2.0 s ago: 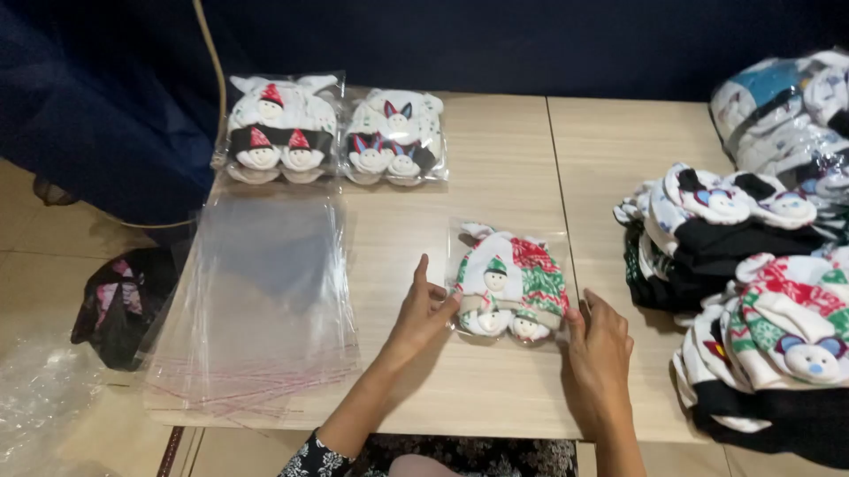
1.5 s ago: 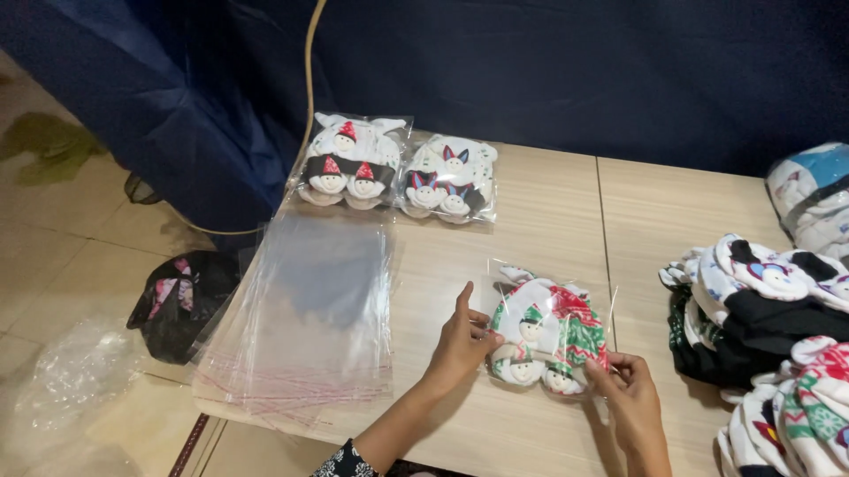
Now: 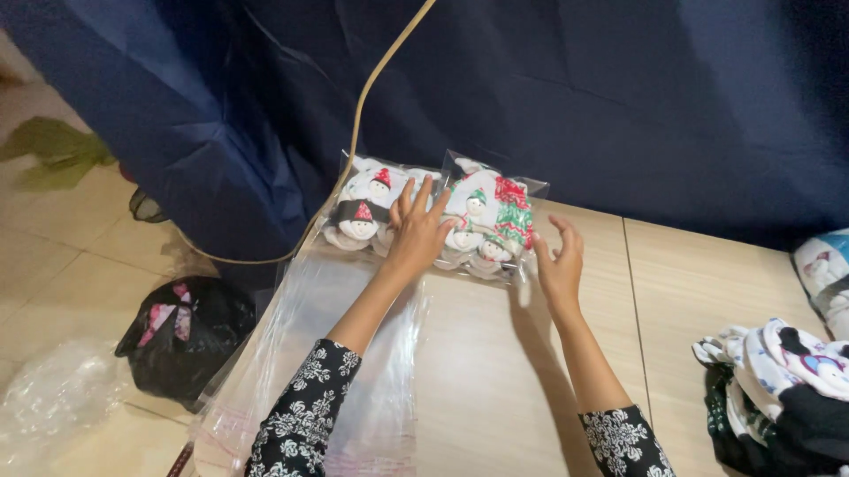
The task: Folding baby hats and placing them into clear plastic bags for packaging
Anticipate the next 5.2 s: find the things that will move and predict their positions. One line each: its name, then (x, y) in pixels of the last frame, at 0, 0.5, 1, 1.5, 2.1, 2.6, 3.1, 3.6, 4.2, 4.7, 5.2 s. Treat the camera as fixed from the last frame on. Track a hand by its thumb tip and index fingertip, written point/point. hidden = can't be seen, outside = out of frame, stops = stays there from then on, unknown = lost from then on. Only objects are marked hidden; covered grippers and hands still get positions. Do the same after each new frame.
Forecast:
clear plastic bag: hidden (343, 360) (331, 372) (455, 391) (554, 373) (558, 371) (553, 368) (559, 371) (568, 386) (574, 388) (574, 388)
white patterned baby hat with black brim: (807, 382) (807, 382) (807, 382) (807, 382) (807, 382) (807, 382) (807, 382) (823, 400) (833, 378) (789, 385) (571, 410)
white baby bootie with bear face: outside outside outside outside outside outside outside hidden hidden hidden (611, 415)
white baby bootie with bear face: (816, 363) (816, 363) (816, 363) (816, 363) (816, 363) (816, 363) (816, 363) hidden hidden hidden (558, 402)
left hand: (454, 223)/(449, 193) (364, 295)/(361, 270) (288, 400)/(273, 376) (396, 428)/(362, 362) (517, 450)/(516, 409) (530, 439)/(519, 428) (528, 432)/(519, 427) (527, 442)/(518, 433) outside/(537, 473) (707, 338)/(758, 377) (558, 358)/(574, 366)
right hand: (535, 236)/(549, 217) (369, 404)/(369, 367) (372, 390)/(369, 377) (500, 404)/(495, 374) (603, 418)/(628, 371) (603, 424)/(636, 373) (614, 407)/(642, 375) (738, 411)/(822, 356) (838, 379)/(842, 389) outside/(831, 405) (574, 457)/(566, 408)

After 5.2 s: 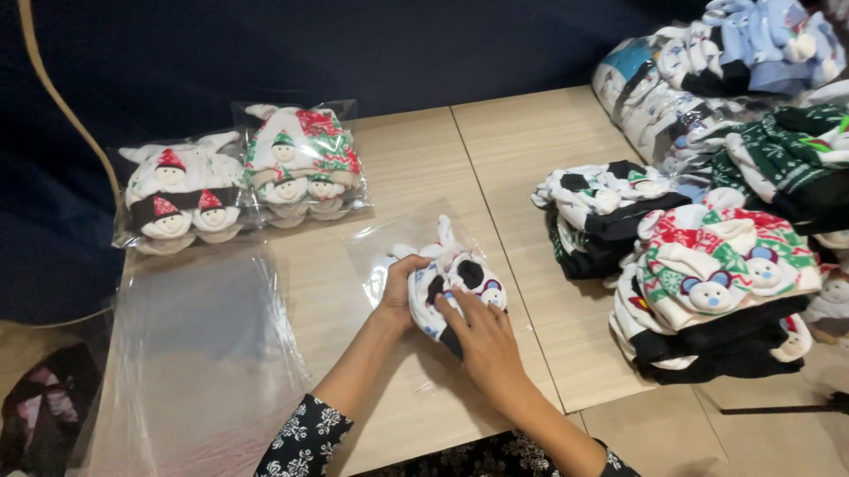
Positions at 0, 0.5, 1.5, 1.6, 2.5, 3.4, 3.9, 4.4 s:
white patterned baby hat with black brim: (451, 294) (429, 321) (428, 315) (430, 313) (430, 307) (434, 302) stops
white baby bootie with bear face: (478, 282) (449, 291) (485, 304) (476, 323) (531, 294) hidden hidden hidden
white baby bootie with bear face: (432, 294) (422, 331) hidden hidden hidden hidden (435, 315) (429, 325)
left hand: (425, 257)/(445, 256) (404, 287)/(397, 255) (446, 320)/(446, 314) (447, 319)/(446, 311) (445, 322)/(463, 311) (452, 335)/(484, 311) (442, 348)/(450, 296) (438, 365)/(430, 295)
right hand: (458, 332)/(436, 296) (460, 336)/(442, 306) (463, 354)/(467, 326) (455, 365)/(451, 337) (523, 326)/(541, 308) (453, 350)/(456, 328) (469, 349)/(463, 325) (474, 354)/(456, 334)

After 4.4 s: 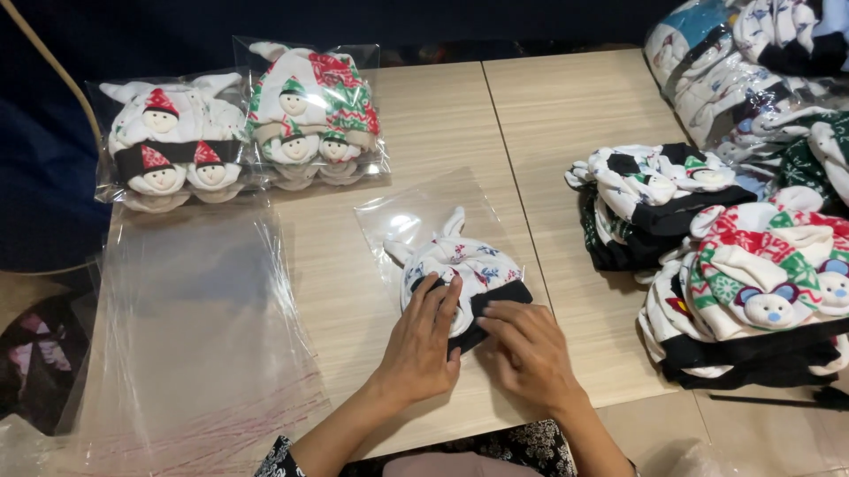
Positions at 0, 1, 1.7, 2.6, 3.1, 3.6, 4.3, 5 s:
white baby bootie with bear face: (451, 307) (459, 319) (457, 329) (449, 347) (447, 344) (455, 345) hidden hidden
left hand: (456, 348)/(457, 278) (441, 322)/(435, 292) (453, 315)/(460, 303) (441, 323)/(447, 318) (436, 342)/(442, 323) (451, 335)/(439, 332) (474, 317)/(470, 315) (476, 307)/(475, 313)
right hand: (495, 341)/(480, 320) (471, 345)/(468, 325) (445, 356)/(447, 346) (442, 366)/(439, 352) (440, 363)/(445, 354) (472, 342)/(475, 336) (487, 327)/(482, 316) (503, 315)/(500, 306)

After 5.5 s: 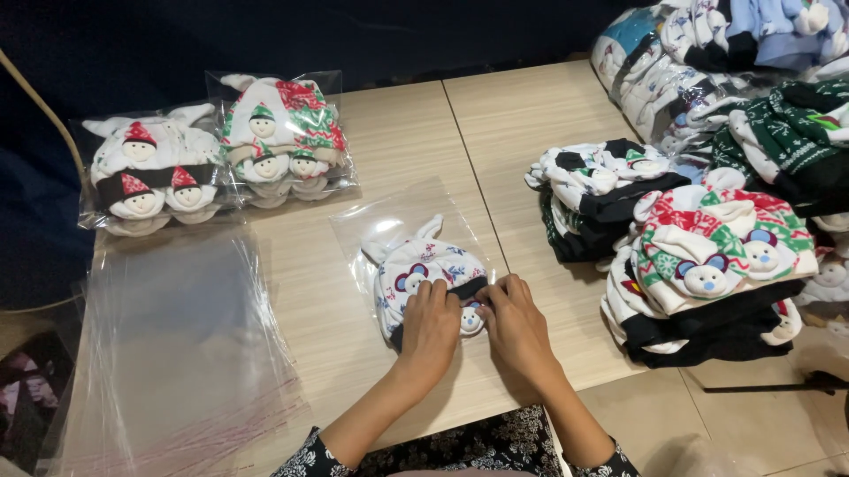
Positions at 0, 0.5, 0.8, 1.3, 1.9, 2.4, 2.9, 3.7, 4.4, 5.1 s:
left hand: (456, 308)/(453, 307) (454, 306)/(451, 301) (458, 314)/(463, 313) (448, 315)/(460, 280) (422, 348)/(421, 340) (411, 352)/(418, 322) (419, 350)/(424, 336) (417, 338)/(407, 304) (434, 342)/(433, 321) (428, 337)/(362, 299)
right hand: (478, 308)/(481, 300) (479, 310)/(476, 309) (488, 304)/(482, 302) (476, 308)/(476, 302) (440, 333)/(444, 325) (435, 330)/(437, 323) (444, 335)/(440, 329) (441, 330)/(443, 322) (469, 302)/(469, 294) (465, 293)/(489, 268)

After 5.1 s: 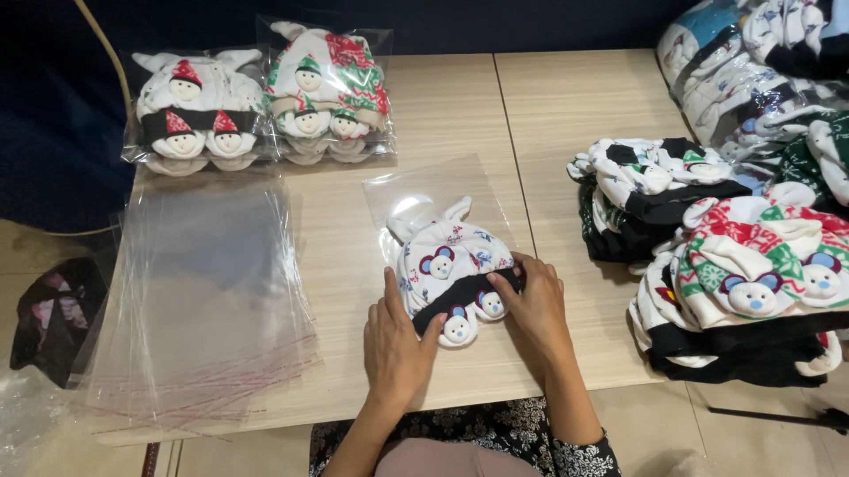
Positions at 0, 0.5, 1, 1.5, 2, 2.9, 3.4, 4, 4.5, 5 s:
clear plastic bag: (447, 245) (447, 245) (447, 245) (433, 239) (430, 231) (426, 226) (425, 236) (445, 255) (457, 268) (456, 266)
white patterned baby hat with black brim: (456, 268) (447, 269) (464, 257) (504, 251) (494, 272) (475, 362) (497, 316) (459, 279) (478, 283) (459, 259)
left hand: (445, 318)/(384, 271) (447, 317)/(399, 258) (436, 306)/(433, 299) (439, 320)/(428, 316) (434, 313)/(448, 297) (442, 312)/(447, 272) (435, 323)/(456, 277) (473, 358)/(495, 304) (467, 368)/(485, 319) (454, 373)/(489, 330)
right hand: (488, 279)/(515, 258) (470, 295)/(495, 266) (478, 293)/(498, 267) (509, 277)/(531, 260) (507, 316)/(537, 287) (513, 414)/(522, 375) (517, 374)/(537, 339) (480, 346)/(492, 300) (467, 363)/(478, 322) (444, 331)/(449, 280)

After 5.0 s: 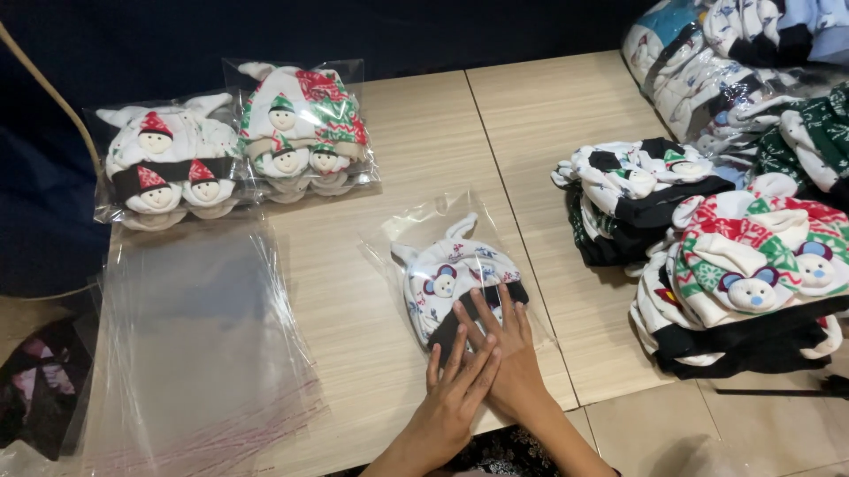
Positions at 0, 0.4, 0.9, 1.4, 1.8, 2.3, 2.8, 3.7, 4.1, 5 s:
white patterned baby hat with black brim: (460, 285) (449, 264) (461, 259) (455, 266) (456, 265) (455, 258) (465, 255) (465, 270) (463, 275) (459, 278)
white baby bootie with bear face: hidden hidden (497, 298) (488, 304) (488, 307) (487, 294) (498, 276) (494, 311) (493, 316) (489, 321)
white baby bootie with bear face: hidden hidden (457, 316) (448, 322) (449, 323) (443, 310) (448, 288) (449, 322) (450, 329) (448, 332)
left hand: (467, 398)/(498, 351) (469, 402)/(499, 351) (441, 407)/(463, 340) (421, 330)/(381, 287) (410, 336)/(368, 294) (408, 334)/(366, 278) (415, 322)/(402, 296) (402, 348)/(414, 344) (414, 375)/(413, 348) (426, 329)/(407, 315)
right hand: (453, 356)/(453, 305) (441, 326)/(444, 278) (497, 414)/(495, 354) (515, 304)/(528, 280) (526, 308)/(531, 276) (524, 307)/(536, 277) (530, 301)/(539, 274) (537, 339)/(526, 325) (529, 343)/(524, 331) (508, 313)/(515, 297)

